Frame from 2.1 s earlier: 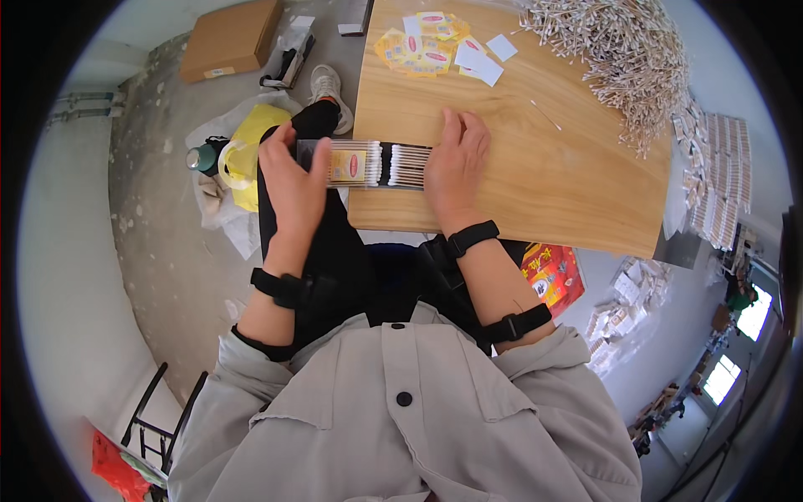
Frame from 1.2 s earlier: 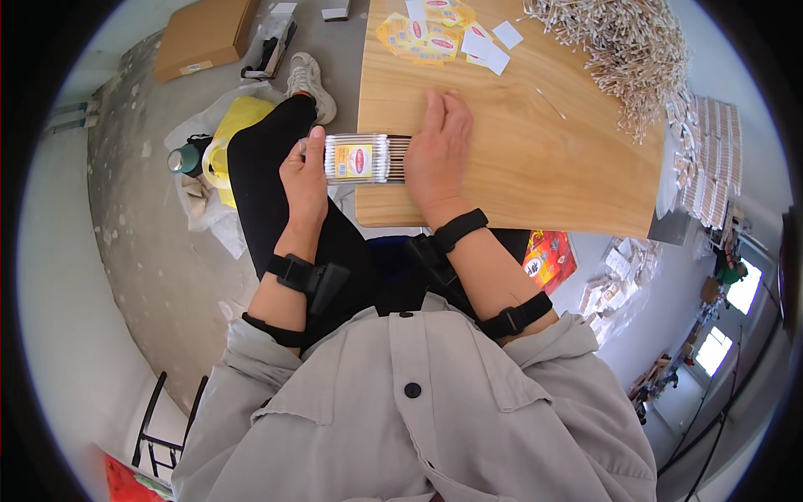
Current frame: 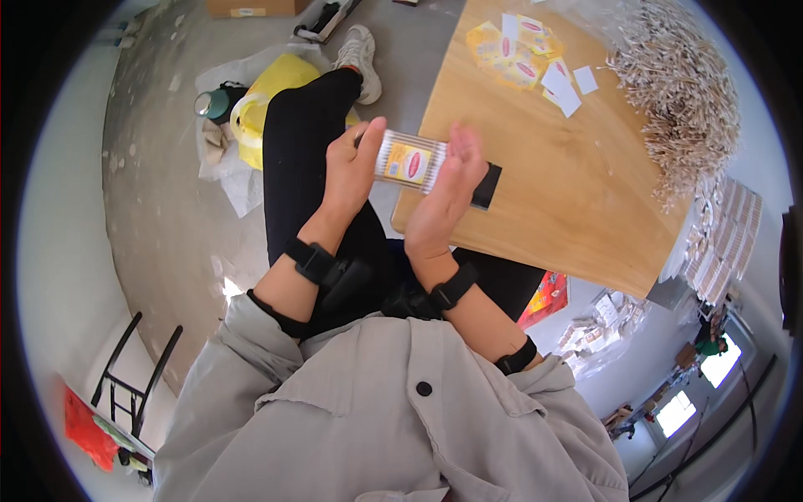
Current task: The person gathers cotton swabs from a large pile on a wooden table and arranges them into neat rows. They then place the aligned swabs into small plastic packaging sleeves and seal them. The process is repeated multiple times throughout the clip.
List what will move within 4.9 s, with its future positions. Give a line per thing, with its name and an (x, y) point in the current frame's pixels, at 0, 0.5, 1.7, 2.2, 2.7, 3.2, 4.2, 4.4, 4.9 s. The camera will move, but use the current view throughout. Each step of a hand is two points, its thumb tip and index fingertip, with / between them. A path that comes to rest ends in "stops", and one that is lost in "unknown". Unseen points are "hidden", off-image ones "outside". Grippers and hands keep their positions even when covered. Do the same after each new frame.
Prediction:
bunch of cotton swabs: hidden hidden (598, 140) (597, 137) (596, 133) (595, 129) (597, 133) (591, 129) (574, 162)
left hand: (377, 122)/(383, 142) (384, 144)/(370, 110) (544, 198)/(565, 157) (528, 225)/(555, 193) (530, 224)/(557, 198) (531, 227)/(556, 200) (522, 182)/(553, 140) (536, 214)/(567, 178) (542, 209)/(567, 149)
right hand: (449, 158)/(462, 129) (600, 169)/(617, 165) (592, 163)/(610, 152) (607, 144)/(629, 147) (613, 135)/(625, 129) (598, 132)/(603, 116) (596, 145)/(606, 139) (592, 143)/(602, 137) (591, 178)/(600, 173)

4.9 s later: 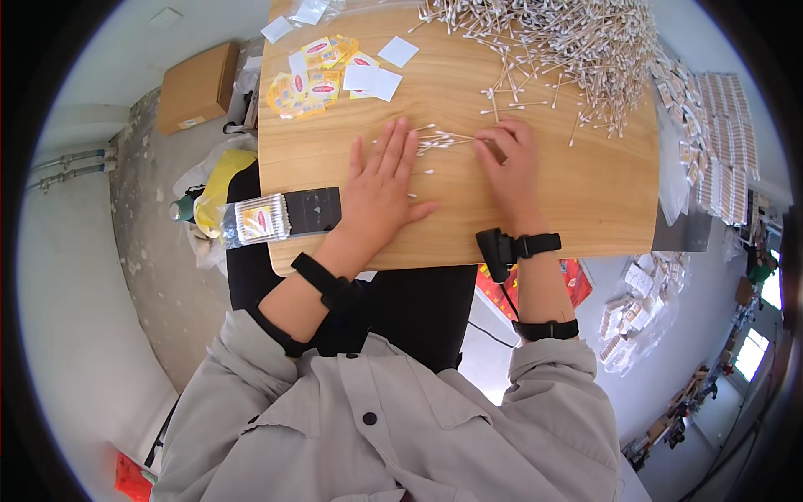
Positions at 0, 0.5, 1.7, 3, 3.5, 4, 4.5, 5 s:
bunch of cotton swabs: (439, 139) (417, 138) (400, 176) (398, 195) (400, 194) (399, 193) (394, 195) (388, 197)
single cotton swab: hidden (479, 111) (479, 111) (483, 112) (438, 138) hidden hidden hidden
left hand: (431, 204)/(413, 131) (424, 202)/(403, 116) (404, 194)/(366, 133) (417, 240)/(384, 170) (417, 238)/(386, 169) (416, 236)/(384, 169) (413, 245)/(374, 173) (413, 245)/(375, 174)
right hand: (476, 144)/(481, 134) (428, 145)/(429, 127) (482, 148)/(468, 122) (500, 128)/(506, 120) (459, 157)/(458, 150) (428, 161)/(421, 144) (483, 131)/(500, 124) (400, 173)/(394, 170)

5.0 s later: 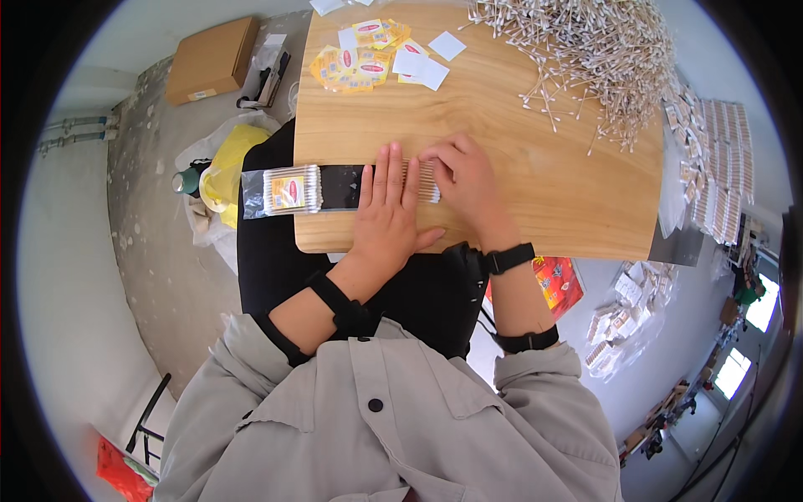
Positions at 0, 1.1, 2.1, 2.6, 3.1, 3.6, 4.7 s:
bunch of cotton swabs: (422, 182) (379, 182) (358, 182) (355, 184) (364, 184) (358, 183) (333, 186)
left hand: (439, 231)/(412, 157) (399, 226)/(359, 162) (325, 198)/(284, 148) (314, 197)/(293, 152) (384, 245)/(359, 171) (263, 166)/(274, 178) (270, 162)/(285, 172)
right hand: (436, 160)/(430, 156) (413, 151)/(416, 131) (393, 143)/(396, 121) (391, 143)/(395, 121) (391, 143)/(395, 122) (395, 145)/(396, 123) (357, 142)/(362, 122)

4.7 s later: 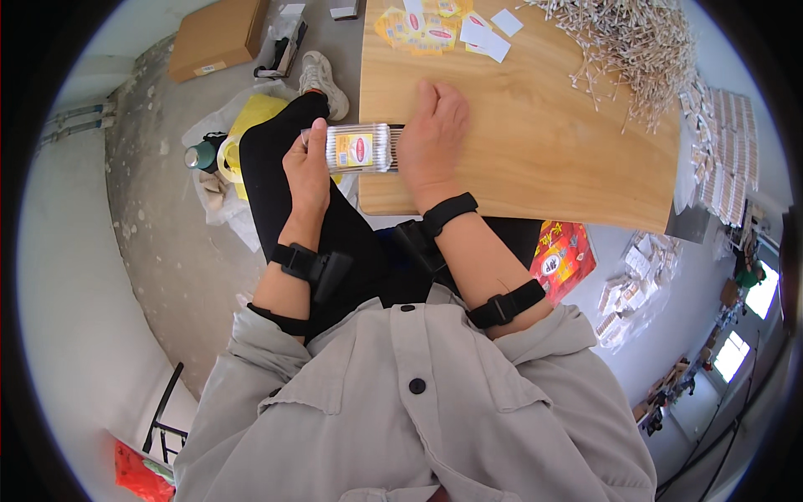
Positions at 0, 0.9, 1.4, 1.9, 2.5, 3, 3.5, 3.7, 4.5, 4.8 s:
clear swab sleeve with yellow label: (354, 148) (367, 151) (366, 147) (364, 150) (359, 145) (351, 153) (322, 154) (227, 181) (352, 202) (369, 196)
left hand: (317, 123)/(333, 134) (324, 122)/(342, 142) (325, 121)/(342, 139) (326, 122)/(340, 140) (343, 147)/(341, 144) (349, 141)/(349, 135) (334, 145)/(337, 134) (242, 165)/(237, 150) (377, 213)/(387, 187) (391, 204)/(405, 182)
right hand: (419, 104)/(425, 85) (409, 122)/(403, 99) (414, 107)/(406, 86) (398, 109)/(388, 88) (408, 107)/(390, 92) (385, 112)/(378, 88) (322, 121)/(324, 87) (236, 132)/(228, 111) (406, 232)/(413, 210) (419, 220)/(430, 204)

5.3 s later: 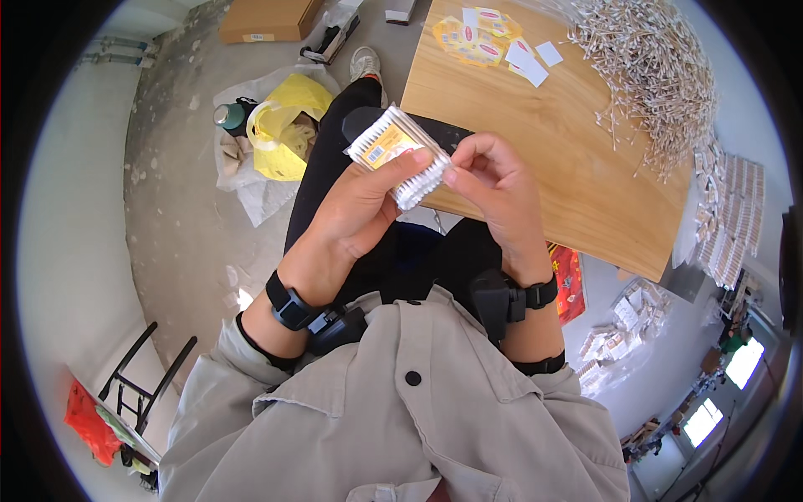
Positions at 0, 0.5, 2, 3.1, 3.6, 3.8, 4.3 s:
clear swab sleeve with yellow label: (398, 156) (392, 156) (440, 140) (471, 162) (466, 164) (466, 171) (454, 165)
left hand: (418, 153)/(426, 145) (413, 147)/(420, 143) (423, 147)/(416, 134) (458, 162)/(458, 154) (464, 166)/(462, 156) (463, 164)/(456, 167) (442, 147)/(450, 155)
right hand: (443, 174)/(455, 162) (435, 167)/(444, 153) (484, 152)/(485, 143) (492, 163)/(495, 157) (477, 166)/(481, 158) (472, 166)/(464, 166) (480, 151)/(458, 156)

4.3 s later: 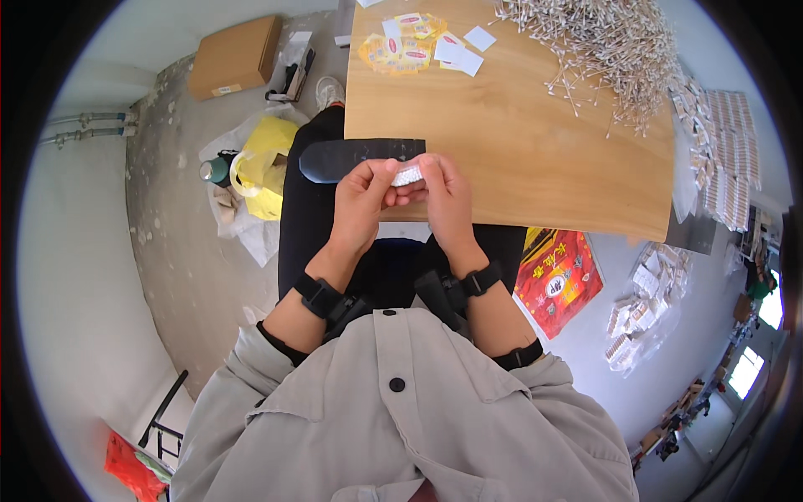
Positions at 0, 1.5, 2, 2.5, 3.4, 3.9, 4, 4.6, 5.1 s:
clear swab sleeve with yellow label: (406, 176) (412, 170) (414, 175) (409, 175) (407, 171) (484, 227) (485, 241) (468, 232) (484, 220)
left hand: (389, 162)/(401, 166) (406, 158)/(406, 154) (410, 187)/(410, 168) (406, 188)/(406, 168) (405, 182)/(400, 166) (490, 271)/(471, 224) (501, 270)/(486, 242) (504, 261)/(478, 244) (490, 247)/(475, 235)
right hand: (427, 155)/(410, 166) (426, 167)/(423, 160) (433, 160)/(427, 163) (423, 184)/(422, 173) (421, 178)/(417, 164) (512, 213)/(494, 183) (509, 216)/(480, 192) (477, 208)/(436, 185) (497, 211)/(472, 188)

